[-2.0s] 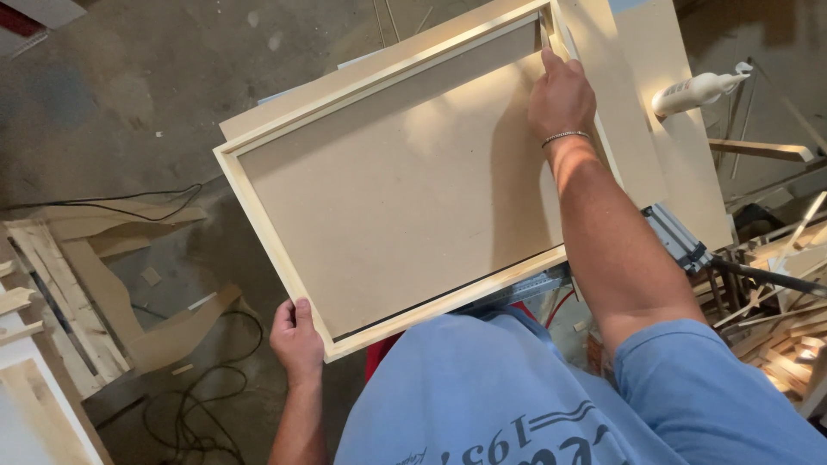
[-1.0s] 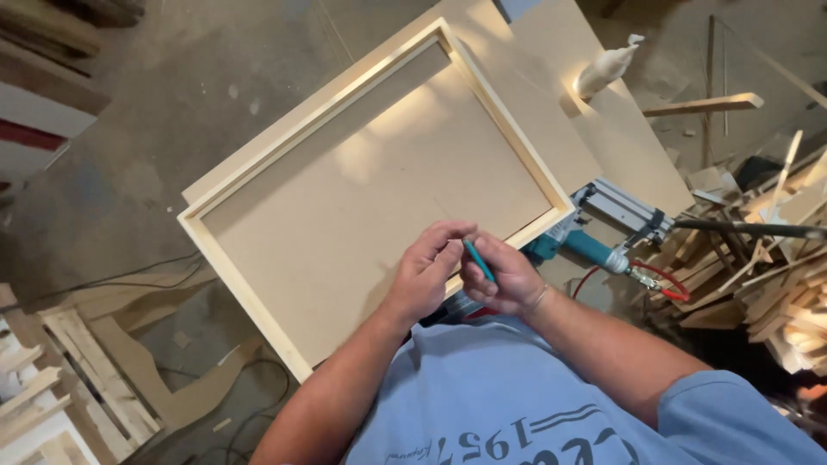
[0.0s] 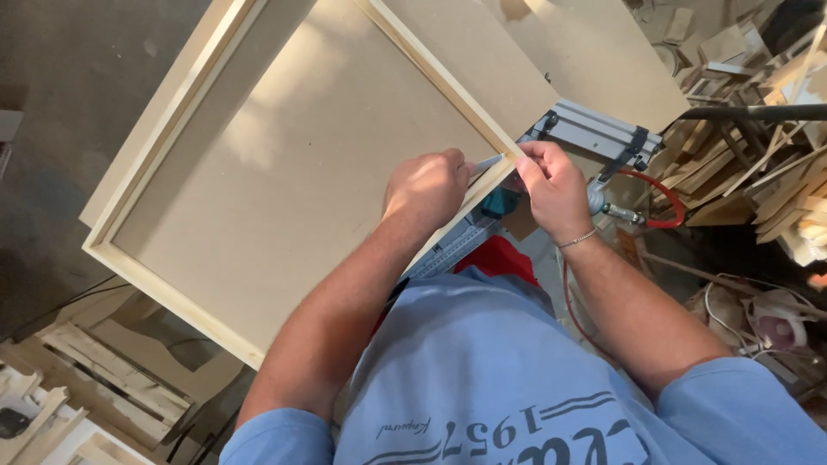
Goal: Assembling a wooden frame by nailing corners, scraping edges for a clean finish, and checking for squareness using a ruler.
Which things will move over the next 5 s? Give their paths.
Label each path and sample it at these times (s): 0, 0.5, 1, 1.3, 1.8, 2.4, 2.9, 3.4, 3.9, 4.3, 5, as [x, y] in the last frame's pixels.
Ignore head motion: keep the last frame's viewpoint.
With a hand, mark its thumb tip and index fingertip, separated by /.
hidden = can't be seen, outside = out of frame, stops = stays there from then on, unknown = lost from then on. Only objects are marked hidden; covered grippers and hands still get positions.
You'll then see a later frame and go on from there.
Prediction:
light wooden rectangular frame: [300, 161] [303, 158] [304, 154] [307, 154] [307, 155] [309, 152] [306, 153] [309, 154] [298, 175] [277, 198] [286, 198]
knife with teal handle: [455, 176] [453, 178] [444, 170] [449, 168] [446, 169] [449, 165] [445, 176] [449, 172] [395, 222] [218, 311] [197, 333]
left hand: [466, 169]/[457, 179] [460, 170]/[454, 184] [454, 172]/[474, 153] [458, 167]/[481, 153] [452, 178]/[474, 161] [455, 171]/[478, 157] [451, 179]/[473, 162] [455, 177]/[475, 161] [397, 226]/[406, 208] [229, 299]/[215, 299] [197, 322]/[172, 316]
right hand: [523, 158]/[517, 147] [525, 156]/[520, 145] [525, 156]/[520, 145] [524, 156]/[519, 146] [525, 156]/[520, 146] [524, 154]/[520, 146] [524, 156]/[519, 147] [522, 156]/[520, 147] [534, 150]/[536, 141] [483, 154]/[508, 169] outside

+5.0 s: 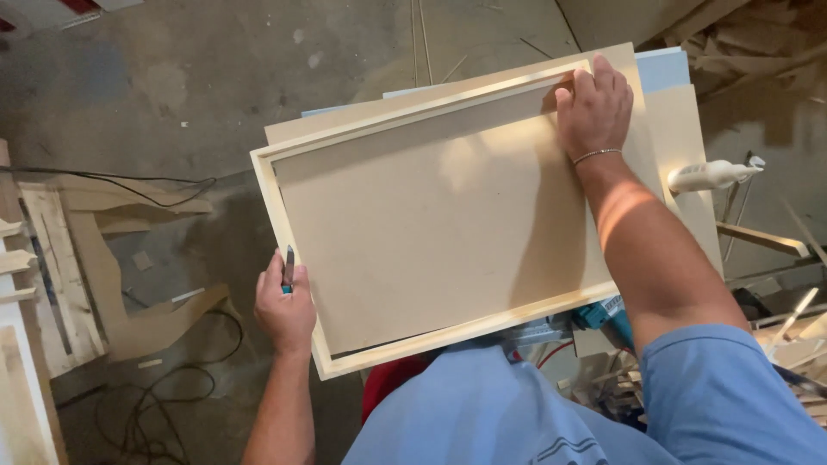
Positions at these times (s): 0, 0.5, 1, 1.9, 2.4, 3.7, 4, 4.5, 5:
light wooden rectangular frame: [442, 217] [444, 218] [454, 216] [437, 221] [427, 218] [435, 220] [453, 219] [460, 218] [468, 221]
left hand: [297, 272]/[277, 253] [298, 271]/[279, 252] [297, 271]/[276, 251] [292, 272]/[273, 253] [285, 268]/[277, 254] stops
right hand: [564, 95]/[576, 84] [561, 93]/[573, 97] [433, 132]/[426, 122] [293, 184]/[277, 172] [303, 223]/[276, 211] [339, 377]/[333, 362] [349, 376]/[342, 361] [340, 369]/[334, 357] [388, 330]/[396, 323]

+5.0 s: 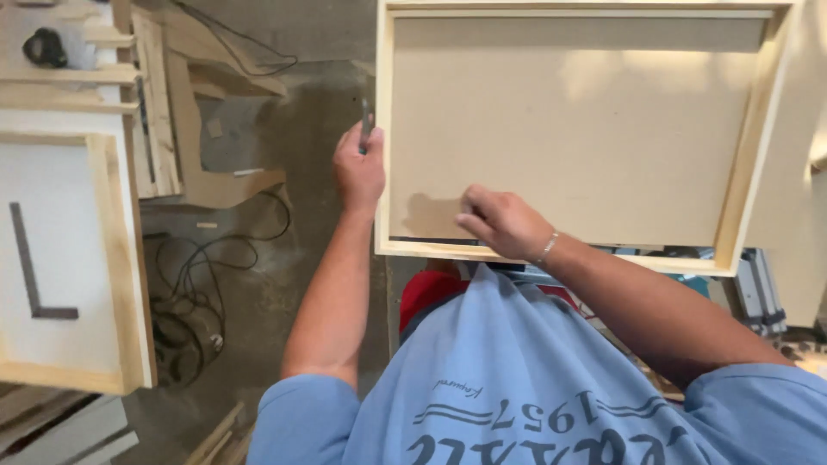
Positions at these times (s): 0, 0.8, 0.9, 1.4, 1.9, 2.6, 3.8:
light wooden rectangular frame: [575, 133] [607, 130] [607, 130] [617, 135] [609, 124] [607, 120] [559, 114]
knife with teal handle: [364, 139] [653, 211] [714, 233] [764, 286] [778, 255] [805, 258] [826, 257]
left hand: [376, 130]/[368, 119] [650, 210]/[651, 217] [707, 237]/[709, 238] [710, 274]/[750, 250] [712, 247]/[741, 227] [724, 237]/[725, 229] [348, 196]/[354, 210]
right hand: [464, 219]/[472, 215] outside [775, 305]/[793, 280] [741, 278]/[746, 260] [767, 250]/[765, 234] [799, 256]/[796, 253] [822, 248]/[817, 268]

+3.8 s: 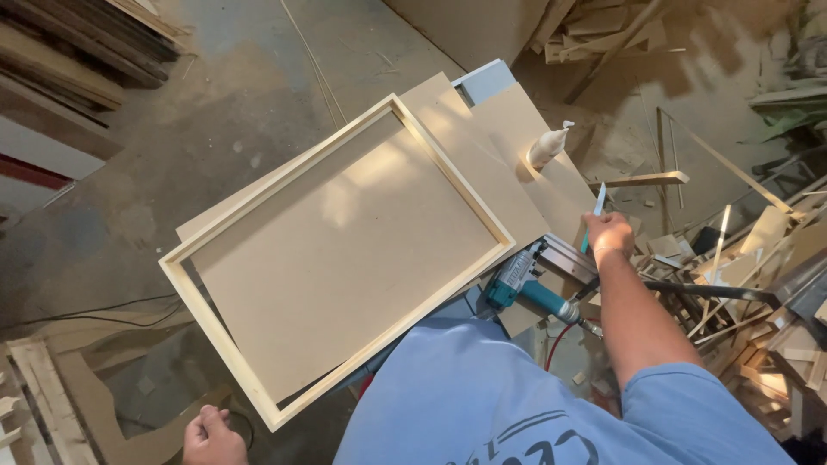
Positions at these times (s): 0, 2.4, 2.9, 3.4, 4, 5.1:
light wooden rectangular frame: [339, 256] [339, 256] [339, 256] [339, 256] [339, 256] [327, 241]
knife with teal handle: [594, 217] hidden hidden hidden hidden [516, 265]
metal L-shaped try square: hidden outside outside outside [157, 360] [243, 338]
left hand: [203, 405]/[220, 411] outside outside outside [220, 410]/[222, 404] [277, 398]/[239, 384]

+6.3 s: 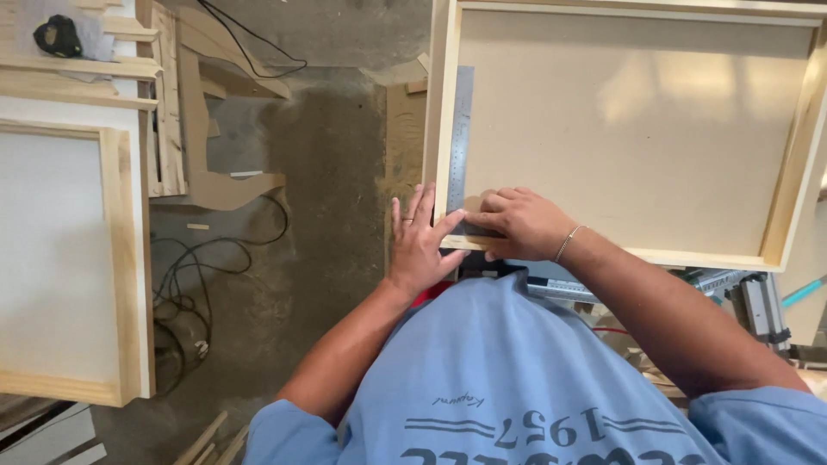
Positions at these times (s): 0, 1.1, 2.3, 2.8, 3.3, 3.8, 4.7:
light wooden rectangular frame: [633, 129] [626, 136] [604, 136] [619, 138] [628, 145] [616, 147] [564, 154]
metal L-shaped try square: [457, 171] [459, 171] [459, 171] [459, 171] [460, 167] [471, 168] [761, 179]
left hand: [465, 251]/[462, 215] [445, 177]/[436, 138] [444, 186]/[433, 158] [445, 219]/[429, 204] [442, 220]/[431, 209] [436, 215]/[422, 207] [376, 201]/[378, 214]
right hand: [488, 261]/[469, 221] [770, 254]/[775, 254] [813, 261]/[807, 271] [525, 216]/[531, 187] [500, 238]/[501, 209] [518, 214]/[517, 215] [737, 257]/[747, 245]

